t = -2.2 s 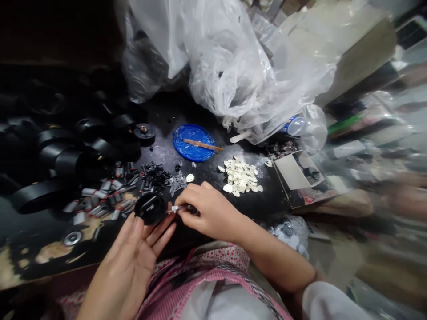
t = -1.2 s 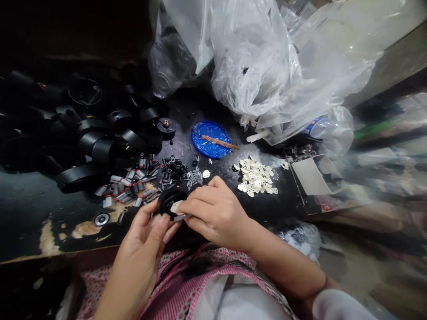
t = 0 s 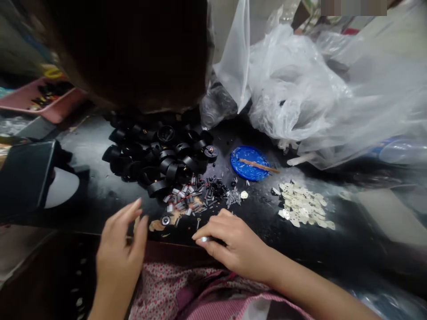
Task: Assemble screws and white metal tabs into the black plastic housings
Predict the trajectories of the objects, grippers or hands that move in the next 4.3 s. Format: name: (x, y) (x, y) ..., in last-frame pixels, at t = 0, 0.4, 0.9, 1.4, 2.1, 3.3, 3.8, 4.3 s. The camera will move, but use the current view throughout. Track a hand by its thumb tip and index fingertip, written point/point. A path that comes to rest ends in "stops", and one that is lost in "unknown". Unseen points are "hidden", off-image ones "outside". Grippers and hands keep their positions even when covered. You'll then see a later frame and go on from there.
round black plastic housing: (159, 188) (168, 209) (183, 235) (175, 226) (165, 216) hidden hidden (200, 209)
small black-handled screwdriver: (207, 239) (211, 227) (210, 228) (196, 203) (196, 193) (245, 178) (241, 155) (252, 161)
left hand: (144, 220)/(140, 202) (166, 215)/(165, 198) (186, 231)/(182, 222) unknown
right hand: (201, 240)/(195, 242) (202, 231)/(192, 218) (193, 236)/(190, 228) (193, 209)/(195, 206) (194, 196)/(200, 193) (235, 178)/(240, 177) (238, 158)/(238, 156) (240, 162)/(244, 166)

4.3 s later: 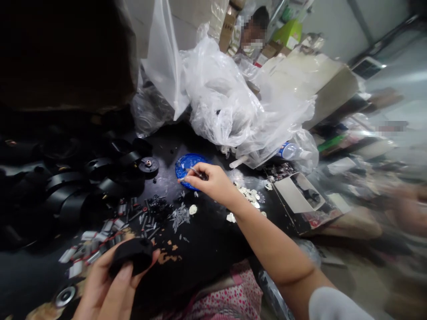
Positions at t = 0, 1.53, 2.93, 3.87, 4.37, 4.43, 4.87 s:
round black plastic housing: (131, 256) (151, 298) (134, 265) (142, 281) (141, 294) (140, 295) (140, 286)
small black-handled screwdriver: (197, 175) (191, 259) (181, 246) (178, 264) (184, 271) (184, 268) (180, 281)
left hand: (127, 256)/(127, 238) (140, 298)/(139, 269) (131, 264)/(133, 245) (144, 275)/(138, 256) unknown
right hand: (185, 178)/(189, 182) (162, 286)/(163, 286) (162, 256)/(165, 254) (153, 276)/(154, 272) (153, 298)/(162, 292) (151, 303)/(164, 293) (161, 291)/(161, 287)

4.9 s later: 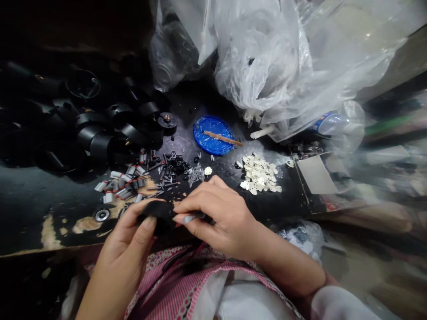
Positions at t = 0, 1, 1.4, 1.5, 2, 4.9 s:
round black plastic housing: (157, 216) (143, 213) (143, 216) (147, 219) (136, 217) (174, 192)
small black-handled screwdriver: (194, 217) (181, 210) (177, 214) (180, 217) (189, 185) (213, 190)
left hand: (157, 208)/(157, 199) (142, 205)/(140, 196) (146, 210)/(143, 193) (148, 213)/(148, 195) (135, 218)/(127, 205) (169, 196)/(174, 185)
right hand: (177, 220)/(176, 218) (184, 226)/(171, 207) (178, 232)/(164, 215) (180, 231)/(168, 217) (194, 195)/(188, 194) (203, 189)/(208, 194)

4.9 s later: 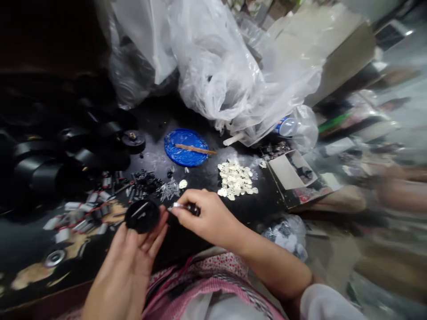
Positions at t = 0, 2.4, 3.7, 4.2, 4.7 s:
small black-handled screwdriver: (185, 207) hidden (122, 256) stops
left hand: (136, 223)/(144, 208) (106, 317)/(103, 294) (93, 268)/(105, 250) unknown
right hand: (175, 207)/(180, 212) (178, 236)/(159, 221) (120, 253)/(111, 264) (115, 259)/(105, 269) (116, 255)/(106, 260)

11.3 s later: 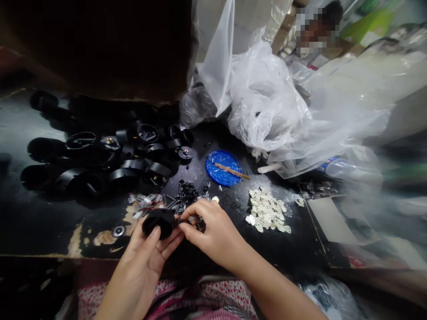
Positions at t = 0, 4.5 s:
small black-handled screwdriver: (197, 222) (213, 158)
right hand: (179, 226)/(182, 223) (211, 160)/(212, 161)

